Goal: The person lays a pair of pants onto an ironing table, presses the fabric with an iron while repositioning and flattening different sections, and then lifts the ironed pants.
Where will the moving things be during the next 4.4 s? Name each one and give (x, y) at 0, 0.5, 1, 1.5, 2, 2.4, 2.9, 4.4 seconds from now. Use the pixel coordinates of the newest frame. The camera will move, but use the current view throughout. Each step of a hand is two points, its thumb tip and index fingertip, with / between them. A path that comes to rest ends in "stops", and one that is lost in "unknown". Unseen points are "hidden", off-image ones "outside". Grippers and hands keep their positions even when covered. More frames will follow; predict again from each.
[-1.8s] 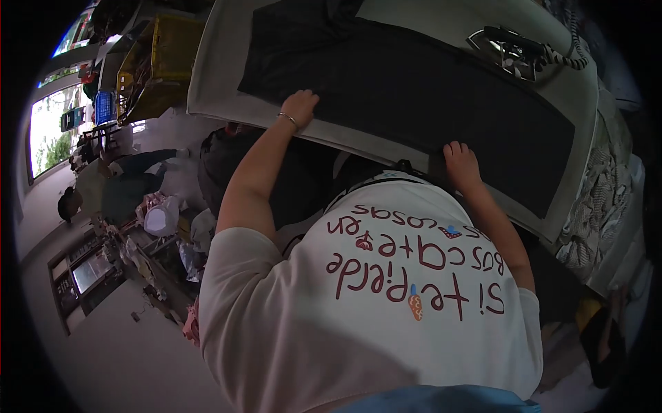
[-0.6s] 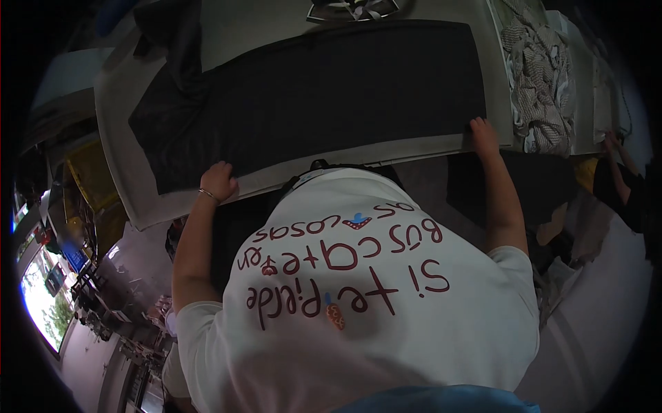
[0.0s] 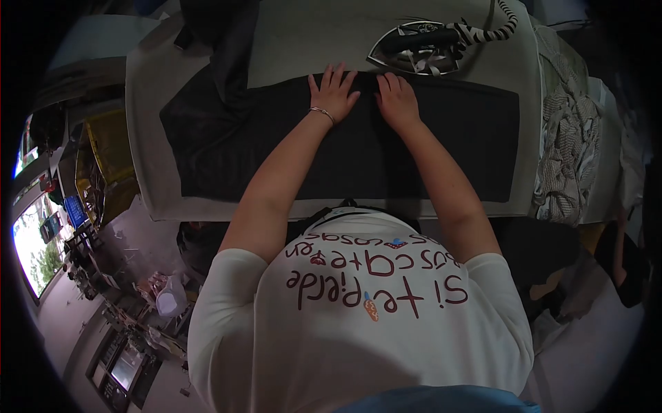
steam iron with striped cord: (417, 47) (417, 47) (417, 47) (417, 47) (391, 56) (324, 150) (305, 98) (481, 115)
dark gray pants: (341, 145) (362, 132) (364, 131) (344, 134) (290, 145) (246, 148) (231, 165) (363, 133)
left hand: (356, 95)/(352, 73) (366, 86)/(366, 78) (362, 86)/(360, 78) (308, 91)/(303, 84) (264, 88)/(258, 86) (265, 82)/(262, 83) (241, 72)/(242, 67) (410, 79)/(412, 68)
right hand: (378, 95)/(380, 77) (387, 87)/(386, 81) (486, 94)/(489, 89) (508, 98)/(511, 92) (397, 48)/(395, 37) (322, 165)/(322, 133) (300, 93)/(305, 74) (496, 118)/(505, 98)

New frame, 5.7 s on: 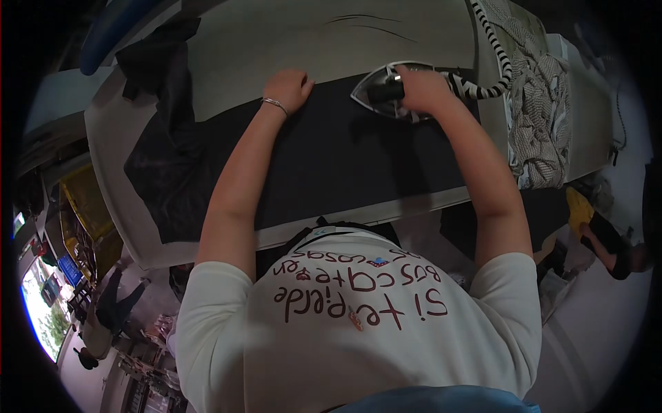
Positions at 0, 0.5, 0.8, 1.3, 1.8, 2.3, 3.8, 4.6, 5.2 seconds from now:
steam iron with striped cord: (388, 93) (355, 86) (373, 125) (471, 101) (440, 147) (454, 159) (329, 202) (172, 247) (312, 207)
dark gray pants: (310, 155) (310, 155) (310, 155) (310, 155) (310, 155) (310, 155) (231, 191) (169, 205) (192, 216)
left hand: (313, 80)/(304, 80) (283, 77)/(282, 77) (281, 76)/(280, 76) (350, 135)/(345, 107) (387, 212)/(400, 193) (400, 217)/(413, 197) (164, 223)/(165, 223) (151, 264)/(154, 259) (154, 204)/(152, 205)
right hand: (407, 97)/(400, 72) (365, 81)/(365, 62) (386, 132)/(389, 106) (486, 94)/(487, 103) (466, 152)/(474, 145) (473, 172)/(475, 159) (317, 232)/(322, 204) (151, 259)/(161, 246) (301, 228)/(296, 202)

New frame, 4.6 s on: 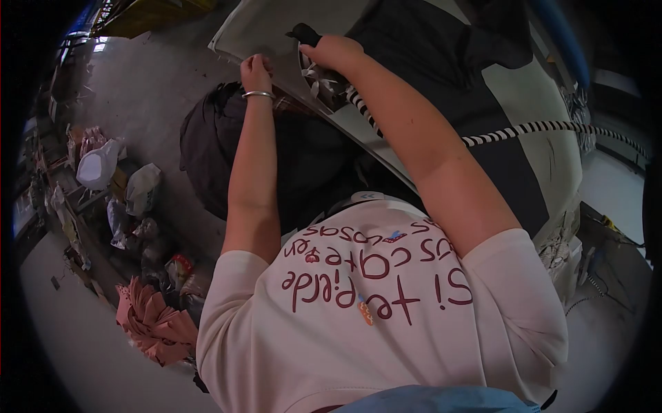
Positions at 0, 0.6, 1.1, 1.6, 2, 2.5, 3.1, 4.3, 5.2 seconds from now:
steam iron with striped cord: (321, 74) (451, 195) (453, 132) (426, 99) (499, 180) (546, 165) stops
dark gray pants: (445, 77) (452, 112) (445, 96) (474, 126) (468, 135) (511, 156) (467, 136) (447, 334) (502, 328)
left hand: (258, 53)/(262, 55) (365, 34)/(343, 27) (375, 21)/(371, 24) (363, 26)/(351, 28) (369, 19)/(360, 10) (401, 58)/(408, 31) (374, 96)/(378, 60) (468, 366)/(477, 374) (502, 377)/(512, 377)
right hand: (303, 51)/(325, 59) (460, 205)/(474, 188) (468, 133)/(471, 121) (437, 91)/(438, 86) (521, 180)/(524, 179) (531, 122)/(537, 113) (499, 123)/(500, 123) (424, 332)/(425, 333) (459, 315)/(458, 305)

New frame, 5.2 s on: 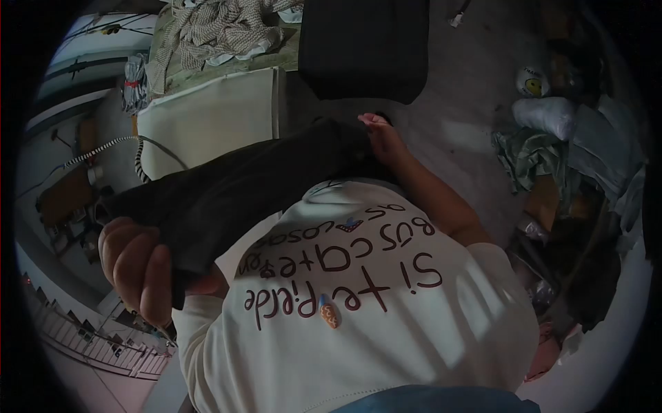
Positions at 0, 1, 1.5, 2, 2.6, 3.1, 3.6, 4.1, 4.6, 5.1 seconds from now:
dark gray pants: (253, 186) (231, 207) (297, 148) (310, 67) (320, 20) stops
dark gray pants: hidden hidden hidden hidden hidden (340, 350) (339, 348) (340, 349) (385, 390) outside
left hand: (223, 289)/(163, 260) (163, 322)/(110, 294) (241, 170)/(212, 143) unknown
right hand: (372, 115)/(366, 111) (363, 144)/(354, 147) (388, 142)/(389, 125) unknown

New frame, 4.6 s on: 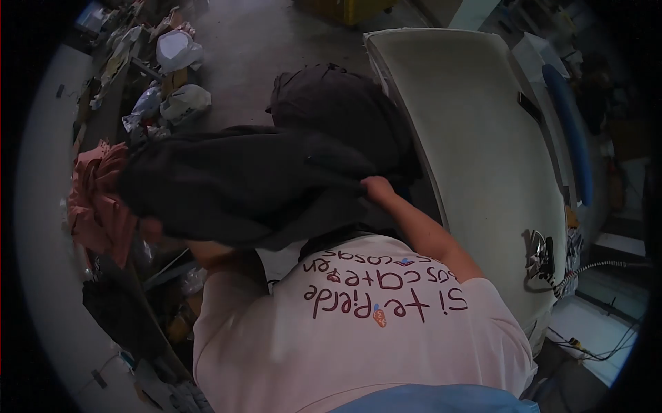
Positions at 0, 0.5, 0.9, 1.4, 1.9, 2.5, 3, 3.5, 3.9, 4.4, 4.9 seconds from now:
dark gray pants: (253, 184) (572, 149) (547, 270) (507, 269) (493, 226) (485, 203) (488, 205) (484, 205) (482, 206) (473, 207) (503, 238)
left hand: (180, 177)/(175, 135) (311, 149)/(340, 95) (470, 224)/(473, 212) (471, 242)/(474, 224) (448, 208)/(448, 205) (487, 127)/(480, 123) (500, 162)/(500, 164) (472, 167)/(470, 160) (467, 170)/(469, 164) (488, 109)/(490, 108) (507, 138)/(509, 135)
right hand: (365, 189)/(365, 188) (603, 207)/(615, 207) (517, 328)/(528, 326) (461, 333)/(472, 337) (482, 326)/(490, 321) (476, 295)/(479, 294) (476, 277)/(482, 280) (477, 276)/(484, 280) (478, 274)/(484, 279) (478, 274)/(484, 279) (497, 321)/(499, 322)

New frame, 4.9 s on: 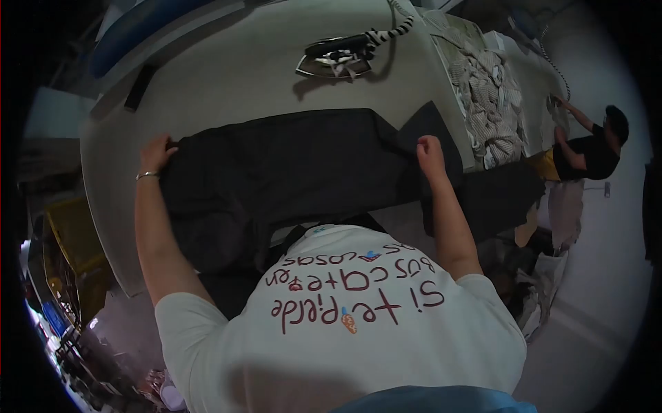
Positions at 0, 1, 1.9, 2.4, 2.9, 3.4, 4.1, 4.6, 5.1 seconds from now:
dark gray pants: (295, 170) (343, 160) (309, 196) (281, 172) (288, 156) (334, 151) (397, 142) (382, 136) (324, 152)
left hand: (173, 147)/(168, 143) (163, 171)/(159, 173) (101, 260)/(102, 263) (187, 152)/(185, 146) (180, 141)/(178, 140) (259, 134)/(256, 118) (430, 79)/(423, 74) (421, 82)/(416, 78) (383, 82)/(375, 81)
right hand: (418, 146)/(420, 141) (429, 106)/(426, 98) (491, 113)/(487, 113) (431, 89)/(435, 90) (427, 78)/(431, 81) (447, 132)/(452, 138) (455, 158)/(454, 163) (450, 151)/(456, 150) (428, 75)/(426, 75)

